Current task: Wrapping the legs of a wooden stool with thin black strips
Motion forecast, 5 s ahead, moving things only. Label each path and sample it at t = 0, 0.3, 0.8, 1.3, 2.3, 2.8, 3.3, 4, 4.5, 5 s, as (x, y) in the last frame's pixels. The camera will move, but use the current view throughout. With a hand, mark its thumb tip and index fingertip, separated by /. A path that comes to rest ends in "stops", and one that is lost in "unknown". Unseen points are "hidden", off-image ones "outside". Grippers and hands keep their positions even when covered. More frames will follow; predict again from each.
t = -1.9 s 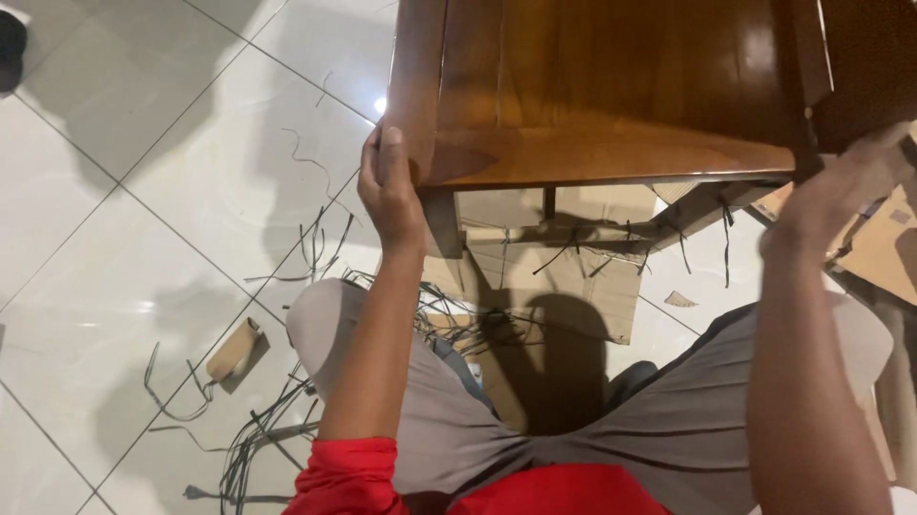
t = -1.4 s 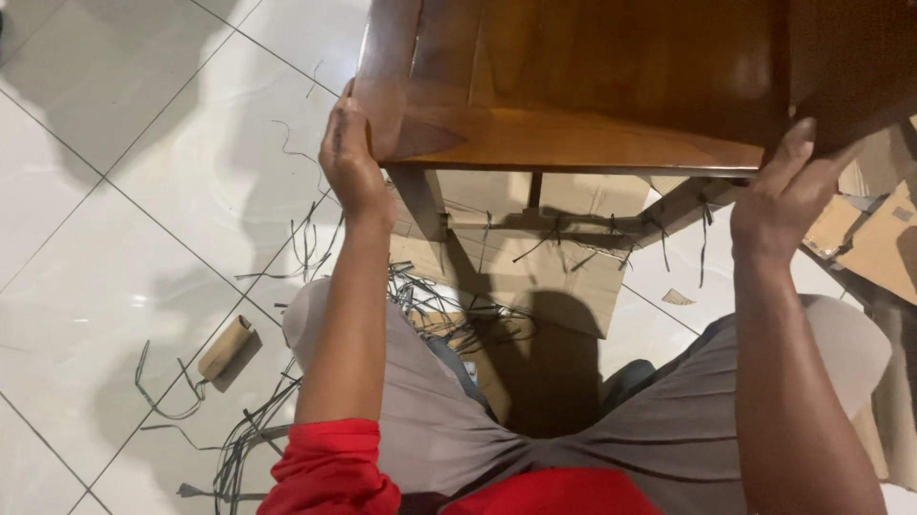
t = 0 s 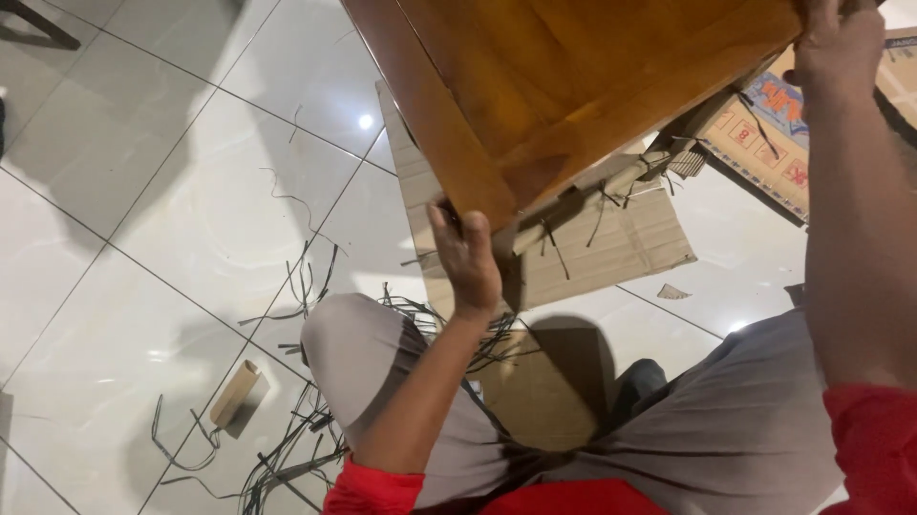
glossy wooden chair: (552, 50) (551, 59) (505, 54) stops
corrugated cardboard strip: (685, 162) (685, 162) (685, 162) (711, 127) (675, 218) (559, 396) (536, 421) (488, 309) (480, 299) (481, 290)
left hand: (471, 215)/(473, 200) (455, 230)/(479, 204) (513, 285)/(521, 295) (593, 313)/(584, 318) (601, 313)/(592, 314) (539, 341)/(529, 320) (564, 374)/(516, 326) (508, 273)/(462, 236) (496, 265)/(480, 229) (468, 235)/(482, 227)
right hand: outside outside (711, 168)/(700, 187) (696, 163)/(687, 159) (640, 285)/(666, 281) (575, 367)/(584, 345) (566, 396)/(555, 382) (494, 283)/(531, 255) (479, 281)/(512, 236) (473, 289)/(515, 265)

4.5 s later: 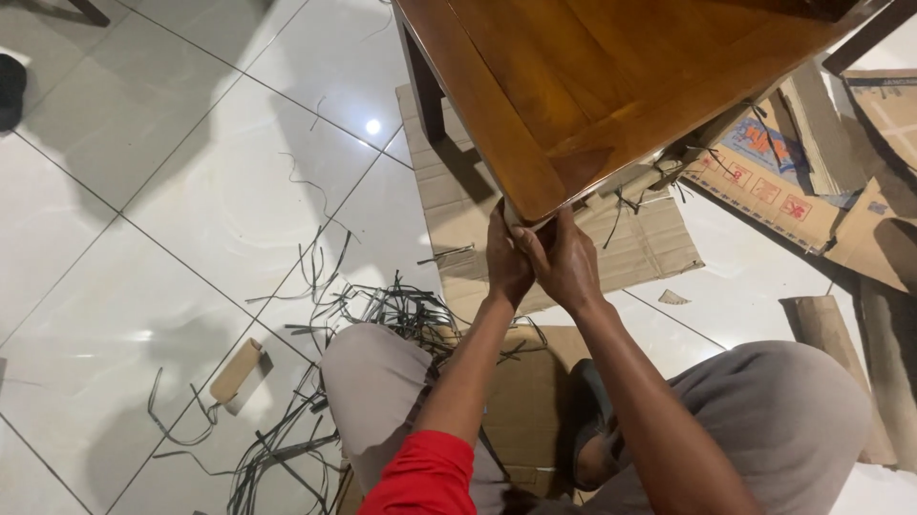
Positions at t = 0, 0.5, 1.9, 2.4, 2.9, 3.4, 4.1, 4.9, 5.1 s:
thin black tie strip: hidden hidden (512, 332) (557, 273) (599, 242) (565, 214) (600, 194) hidden hidden
left hand: (528, 223)/(514, 191) (499, 202)/(511, 196) (565, 233)/(532, 206) (561, 232)/(526, 203) (563, 230)/(528, 201) (562, 230)/(530, 204) (567, 227)/(529, 194) (550, 244)/(518, 187) (547, 238)/(517, 183)
right hand: (514, 233)/(546, 196) (507, 242)/(545, 225) (537, 339)/(534, 332) (585, 259)/(584, 254) (619, 240)/(621, 252) (554, 206)/(561, 199) (608, 196)/(610, 208) (503, 243)/(524, 214) (506, 226)/(525, 215)

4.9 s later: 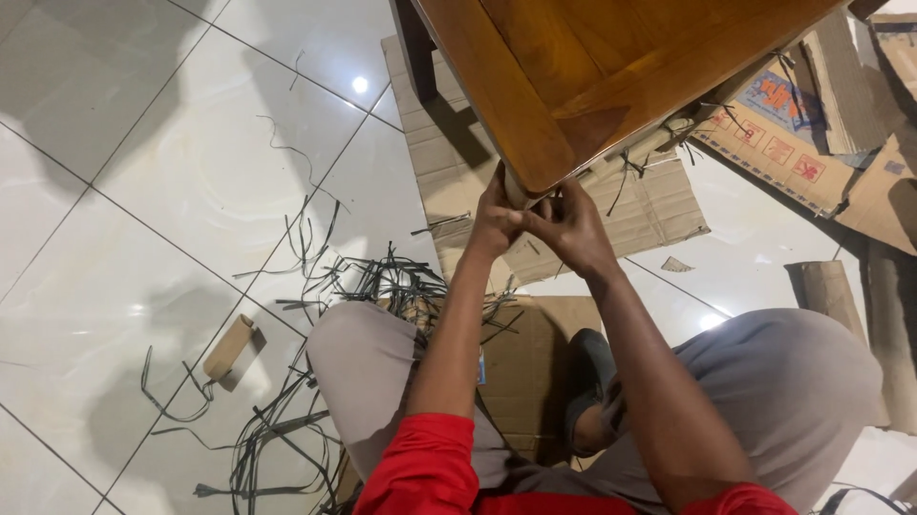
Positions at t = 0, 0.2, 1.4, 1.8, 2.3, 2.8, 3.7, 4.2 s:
corrugated cardboard strip: (523, 205) (522, 206) (517, 217) (522, 221) (520, 225) (518, 231) (518, 228) (528, 211)
left hand: (556, 218)/(521, 156) (552, 211)/(519, 151) (546, 220)/(532, 162) (557, 225)/(540, 167) (557, 226)/(543, 170) (542, 236)/(542, 182) (546, 228)/(534, 167) (553, 212)/(507, 158)
right hand: (507, 218)/(530, 186) (510, 200)/(531, 187) (587, 178)/(563, 168) (597, 164)/(598, 134) (611, 171)/(593, 168) (596, 178)/(598, 195) (583, 161)/(586, 187) (575, 172)/(578, 183)

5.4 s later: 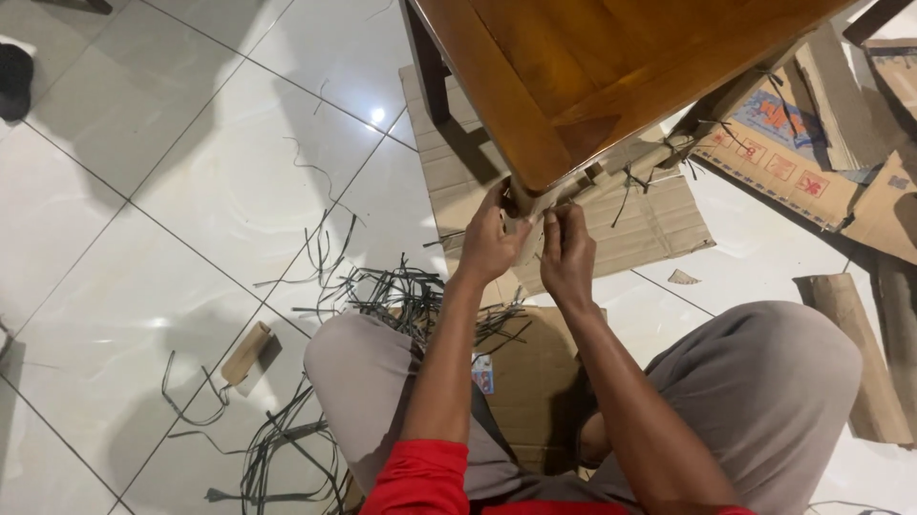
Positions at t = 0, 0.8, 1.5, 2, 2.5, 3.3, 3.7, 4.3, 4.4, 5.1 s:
thin black tie strip: (539, 216) (536, 222) (527, 234) (531, 237) (524, 234) stops
left hand: (529, 221)/(515, 181) (535, 218)/(516, 213) (522, 240)/(529, 238) (521, 251)/(524, 245) (508, 251)/(518, 241) (513, 246)/(514, 243) (508, 240)/(511, 238) (521, 239)/(522, 241) (525, 238)/(526, 238) (514, 248)/(518, 249)
right hand: (553, 216)/(547, 216) (538, 233)/(535, 226) (516, 263)/(513, 263) (543, 234)/(543, 236) (531, 228)/(529, 233) (530, 232)/(528, 230) (530, 237)/(527, 240) (535, 250)/(531, 250) (528, 250)/(528, 246) (539, 250)/(530, 233)

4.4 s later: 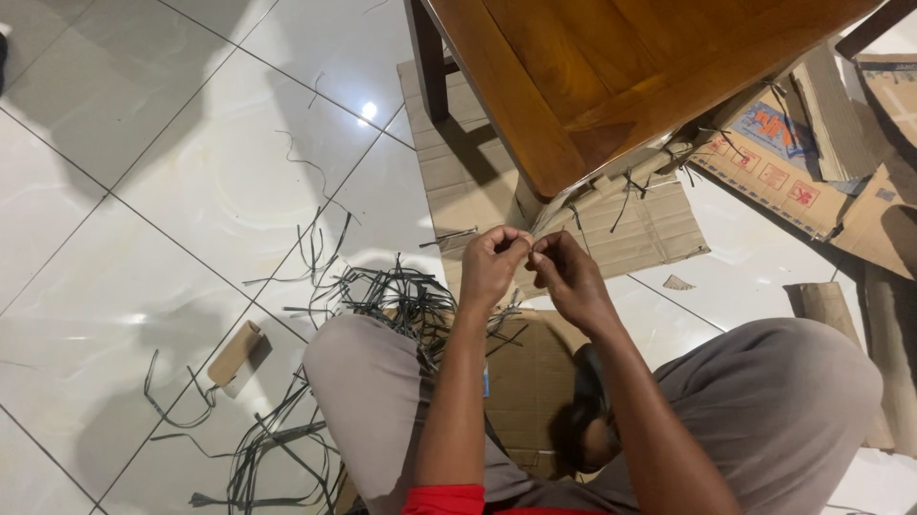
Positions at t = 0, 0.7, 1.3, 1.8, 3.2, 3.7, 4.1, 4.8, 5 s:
thin black tie strip: (532, 246) (531, 244) (531, 235) (533, 233) (532, 240) (539, 222) stops
left hand: (531, 245)/(532, 245) (521, 255)/(525, 256) (524, 233)/(523, 234) (525, 219)/(532, 225) (525, 239)/(529, 249) (502, 217)/(498, 221) (492, 197)/(499, 211) (493, 180)/(500, 196) (491, 197)/(494, 215)
right hand: (535, 258)/(535, 253) (546, 257)/(538, 240) (537, 241)/(537, 239) (542, 240)/(539, 243) (540, 243)/(539, 246) (564, 239)/(563, 225) (558, 252)/(547, 235) (556, 241)/(544, 237) (551, 231)/(542, 229)

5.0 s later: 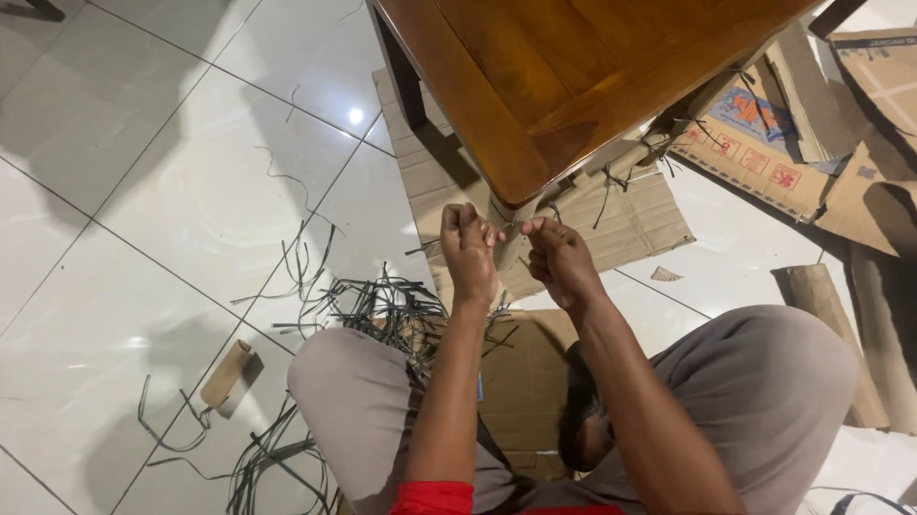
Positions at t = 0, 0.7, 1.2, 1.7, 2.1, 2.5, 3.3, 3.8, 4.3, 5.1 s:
left hand: (469, 202)/(473, 220) (461, 217)/(469, 224) (483, 218)/(492, 231) (484, 219)/(494, 233) (487, 219)/(498, 222) (504, 225)/(501, 236) (503, 230)/(505, 230) (503, 231)/(507, 231) (503, 232)/(507, 231) (503, 240)/(504, 237)
right hand: (532, 232)/(522, 231) (534, 241)/(521, 231) (531, 242)/(520, 224) (513, 239)/(507, 230) (512, 229)/(512, 230) (512, 233)/(508, 232) stops

